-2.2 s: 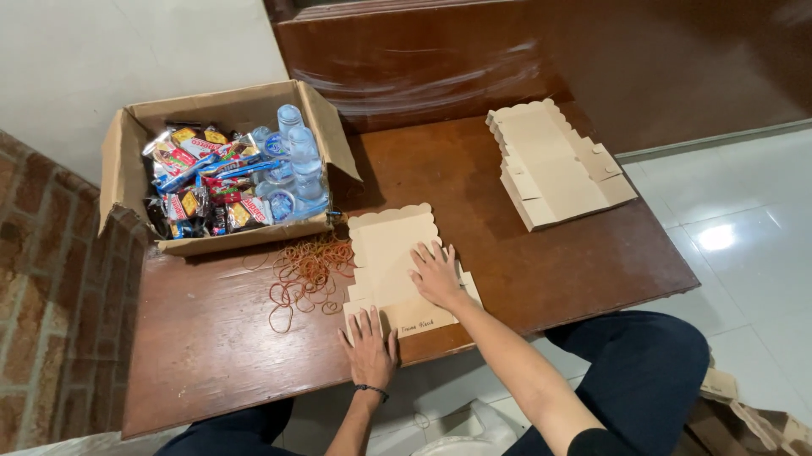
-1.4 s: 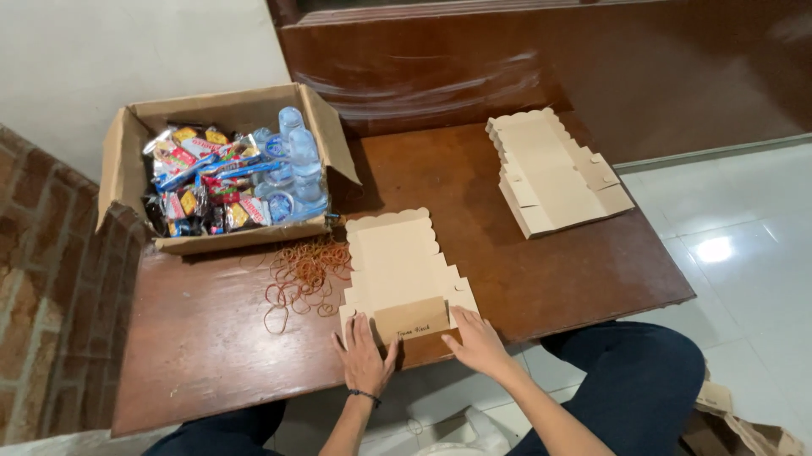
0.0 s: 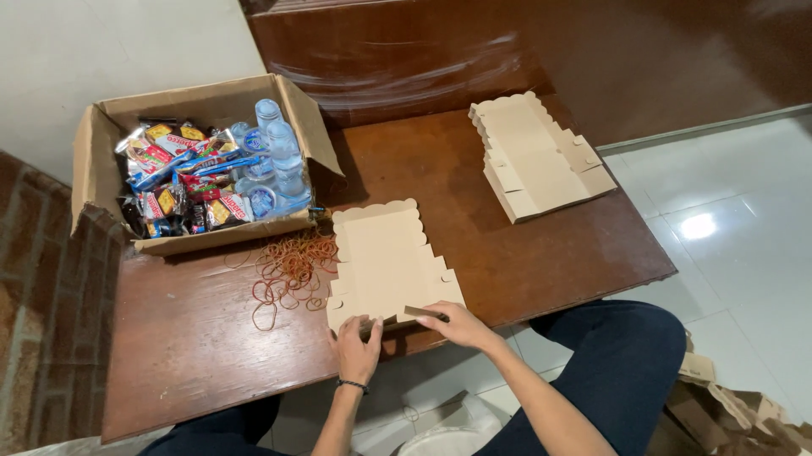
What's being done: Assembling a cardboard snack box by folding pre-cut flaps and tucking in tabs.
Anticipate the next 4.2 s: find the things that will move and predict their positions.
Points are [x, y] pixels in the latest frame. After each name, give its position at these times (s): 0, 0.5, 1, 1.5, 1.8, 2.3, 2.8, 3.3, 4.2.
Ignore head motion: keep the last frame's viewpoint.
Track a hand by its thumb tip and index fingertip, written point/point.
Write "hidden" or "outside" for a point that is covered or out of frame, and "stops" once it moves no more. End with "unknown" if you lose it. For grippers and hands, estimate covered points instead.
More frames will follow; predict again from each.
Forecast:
left hand: [381, 321]/[373, 321] [368, 315]/[362, 323] [358, 322]/[350, 307] [372, 311]/[362, 303] [411, 330]/[413, 313] [412, 324]/[417, 317] [413, 324]/[417, 319] [413, 324]/[418, 319] [425, 319]/[421, 312]
right hand: [418, 319]/[418, 316] [430, 302]/[430, 312] [439, 304]/[451, 319] [439, 303]/[446, 318] [423, 306]/[429, 322] [446, 293]/[473, 273] [449, 300]/[474, 288] [449, 301]/[465, 299] [430, 303]/[436, 315]

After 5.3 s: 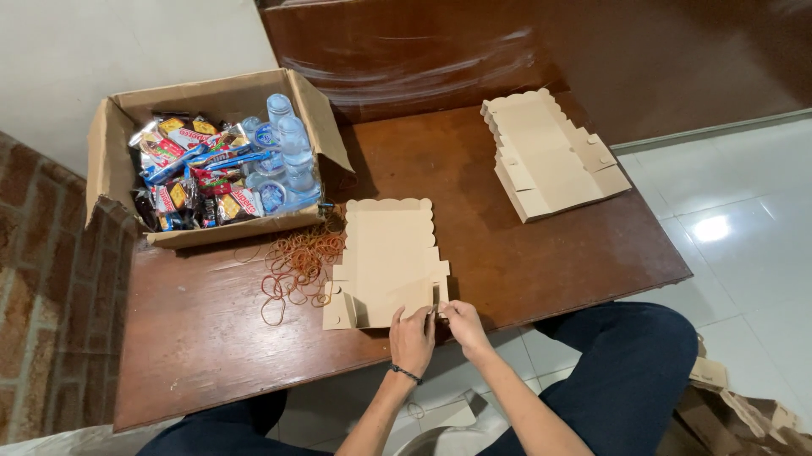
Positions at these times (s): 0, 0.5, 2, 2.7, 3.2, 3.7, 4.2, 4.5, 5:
right hand: [443, 302]/[450, 317] [437, 305]/[447, 320] [434, 305]/[445, 320] [431, 310]/[429, 316] [435, 304]/[431, 309] [431, 308]/[427, 311] stops

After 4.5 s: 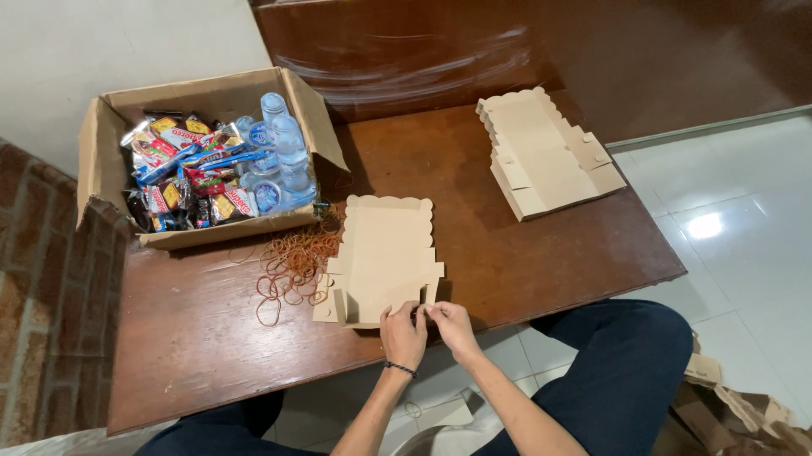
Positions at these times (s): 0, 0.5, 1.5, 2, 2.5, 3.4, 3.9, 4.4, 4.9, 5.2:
left hand: [419, 309]/[420, 305] [419, 311]/[421, 306] [413, 309]/[416, 316] [418, 309]/[418, 314] [417, 308]/[417, 312] [422, 326]/[430, 299] [422, 318]/[426, 296] [431, 310]/[432, 297] [425, 311]/[428, 297] [423, 308]/[428, 294]
right hand: [428, 309]/[423, 317] [426, 309]/[422, 316] [423, 309]/[419, 312] [427, 309]/[427, 310] [427, 310]/[425, 312] [429, 310]/[429, 317] [443, 313]/[458, 341] [521, 345]/[528, 347] [553, 359]/[556, 345] [504, 357]/[510, 346]

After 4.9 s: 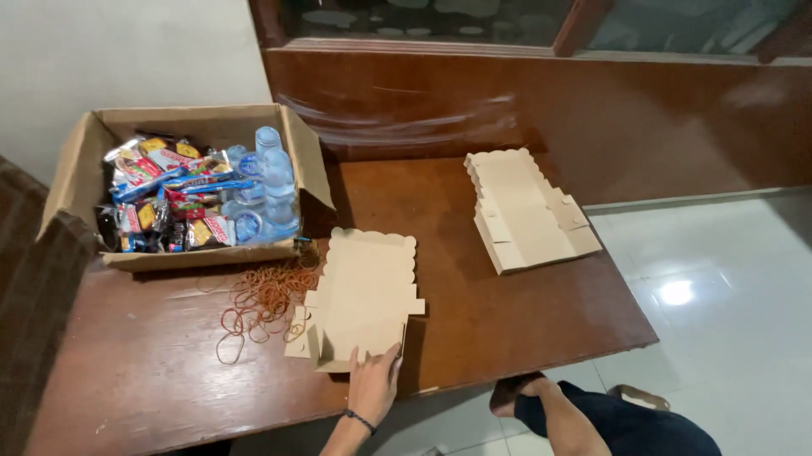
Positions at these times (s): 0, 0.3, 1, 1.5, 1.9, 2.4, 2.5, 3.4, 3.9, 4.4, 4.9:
left hand: [397, 360]/[401, 345] [395, 356]/[401, 342] [379, 376]/[397, 343] [333, 371]/[329, 346] [309, 368]/[289, 353] [322, 371]/[303, 355] [322, 371]/[304, 354] [337, 363]/[340, 361] [344, 360]/[349, 366] [343, 360]/[347, 368] [350, 362]/[351, 373]
right hand: [524, 422]/[528, 406] [476, 413]/[482, 400] [395, 342]/[416, 342] [407, 348]/[415, 360] [403, 335]/[418, 320] [354, 385]/[347, 357] [354, 384]/[347, 356] [354, 378]/[351, 365] [355, 371]/[354, 368] [352, 376]/[348, 370] [355, 373]/[350, 364]

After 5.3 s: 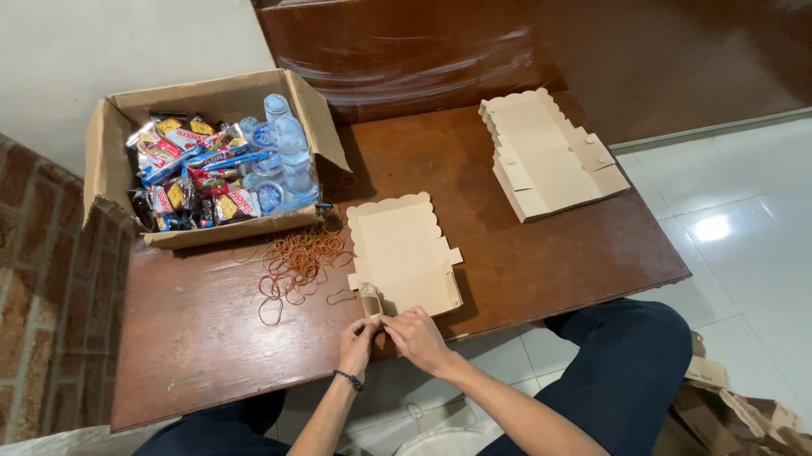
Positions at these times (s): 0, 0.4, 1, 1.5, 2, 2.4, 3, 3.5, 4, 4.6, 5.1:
right hand: [386, 328]/[377, 318] [384, 327]/[379, 322] [388, 330]/[382, 320] [389, 328]/[383, 320] [389, 328]/[385, 317] [387, 332]/[379, 315] [390, 342]/[381, 326] [391, 327]/[394, 333] [439, 283]/[448, 263] [441, 290]/[465, 268] [441, 292]/[451, 274]

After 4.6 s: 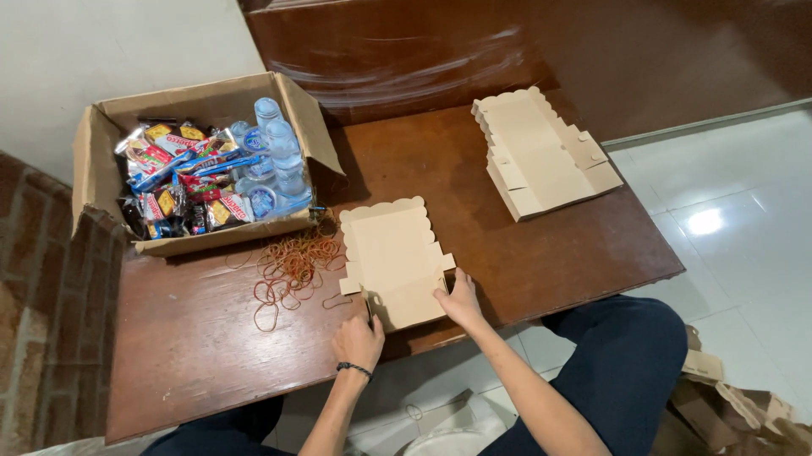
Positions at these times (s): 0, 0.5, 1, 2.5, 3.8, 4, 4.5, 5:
left hand: [373, 318]/[368, 336] [371, 317]/[366, 338] [369, 316]/[369, 339] [372, 303]/[336, 297] [333, 290]/[320, 297] [344, 286]/[331, 287] [355, 271]/[347, 281] [366, 262]/[367, 279]
right hand: [436, 291]/[459, 269] [436, 293]/[446, 276] [441, 291]/[446, 276] [431, 288]/[461, 261] [447, 294]/[435, 258] [446, 294]/[434, 259] [443, 294]/[426, 261] [443, 297]/[422, 266]

